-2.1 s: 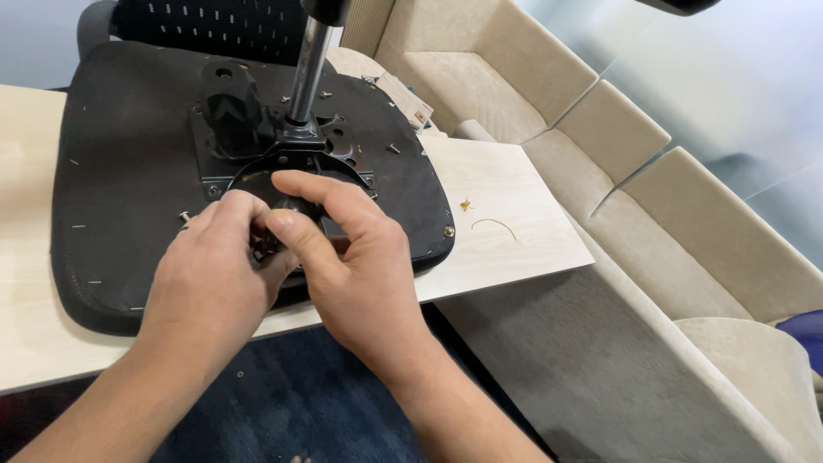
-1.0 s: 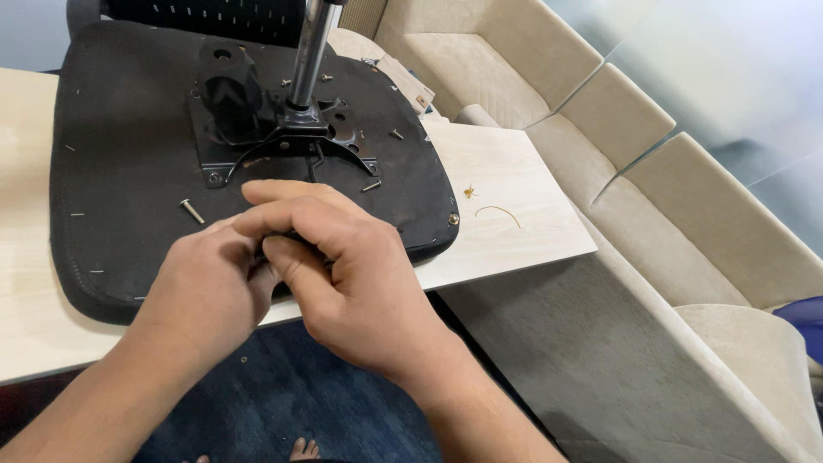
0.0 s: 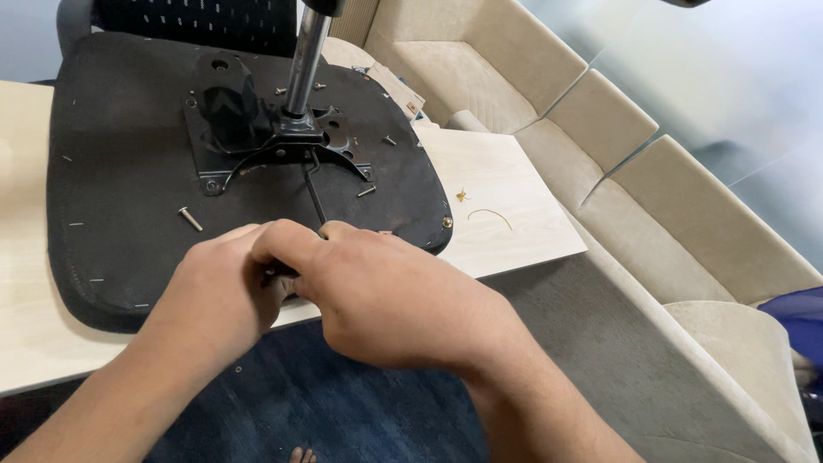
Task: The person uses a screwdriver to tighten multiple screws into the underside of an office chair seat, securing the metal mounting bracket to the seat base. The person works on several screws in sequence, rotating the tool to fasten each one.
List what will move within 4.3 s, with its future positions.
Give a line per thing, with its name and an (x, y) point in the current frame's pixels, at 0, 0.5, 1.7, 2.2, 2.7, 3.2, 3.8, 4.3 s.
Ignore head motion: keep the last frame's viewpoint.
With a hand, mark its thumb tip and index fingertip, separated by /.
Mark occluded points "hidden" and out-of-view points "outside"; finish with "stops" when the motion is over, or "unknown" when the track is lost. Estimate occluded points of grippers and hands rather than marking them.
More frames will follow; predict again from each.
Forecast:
black-handled screwdriver: (278, 271) (285, 255) (295, 247) (293, 242) (295, 245) (293, 247) (307, 249) (319, 291)
left hand: (290, 272)/(288, 258) (295, 272)/(289, 248) (292, 271)/(294, 249) (297, 265)/(297, 239) (306, 268)/(296, 242) (297, 265)/(287, 239) (124, 267)/(64, 230) (164, 289)/(120, 252)
right hand: (298, 292)/(265, 261) (274, 274)/(274, 236) (293, 268)/(326, 253) (291, 249)/(307, 234) (296, 251)/(302, 227) (296, 250)/(292, 227) (322, 265)/(306, 254) (351, 304)/(347, 293)

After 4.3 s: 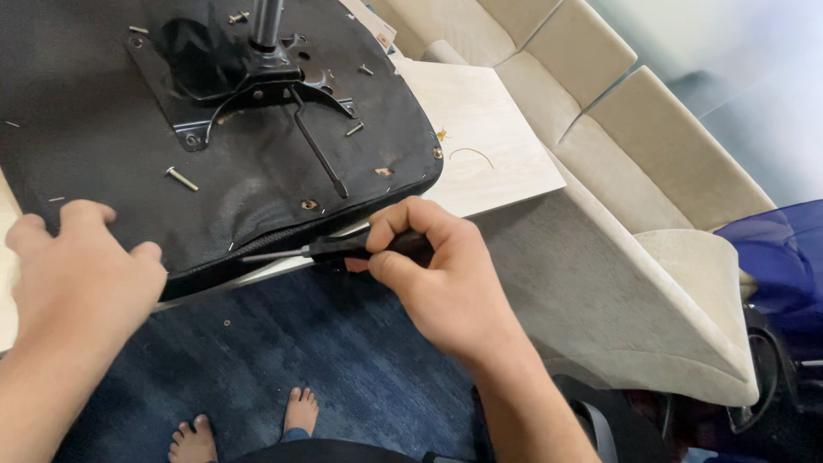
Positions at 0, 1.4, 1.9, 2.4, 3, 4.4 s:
black-handled screwdriver: (339, 248) (273, 293) (252, 309) (268, 295) (266, 272) (255, 212)
left hand: (149, 253)/(90, 214) (182, 257)/(170, 249) (210, 287)/(227, 272) (246, 310)/(258, 267) (246, 295)/(259, 251) (268, 251)/(270, 210)
right hand: (373, 260)/(369, 249) (325, 356)/(318, 343) (290, 306)/(282, 310) (252, 323)/(274, 285) (256, 299)/(289, 262) (254, 214)/(282, 199)

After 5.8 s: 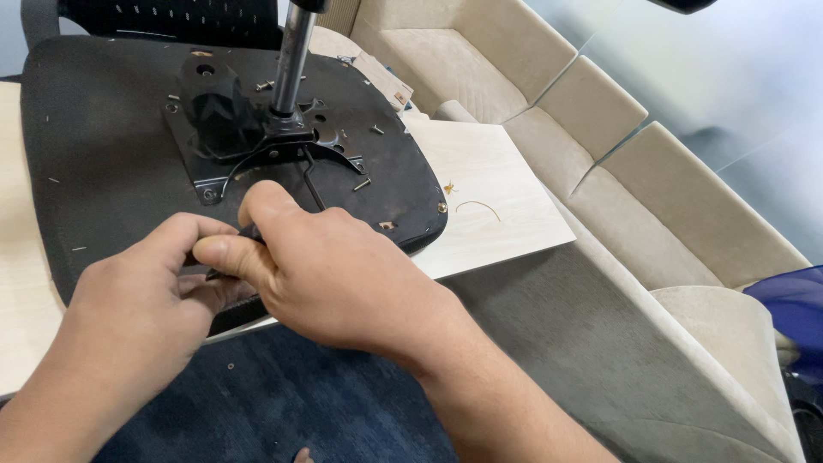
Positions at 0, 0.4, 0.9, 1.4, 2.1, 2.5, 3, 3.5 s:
black-handled screwdriver: (242, 240) (217, 254) (226, 242) (214, 248) (215, 267) (218, 276) (222, 274) (217, 269)
left hand: (238, 282)/(229, 250) (230, 275)/(220, 250) (231, 286)/(223, 257) (221, 278)/(216, 244) (231, 293)/(226, 276) (249, 294)/(233, 271) (247, 288)/(236, 259) (234, 285)/(220, 259)
right hand: (229, 253)/(275, 253) (181, 285)/(196, 233) (207, 272)/(242, 244) (185, 289)/(212, 226) (188, 298)/(173, 257) (238, 301)/(193, 270) (247, 293)/(194, 269) (196, 287)/(185, 250)

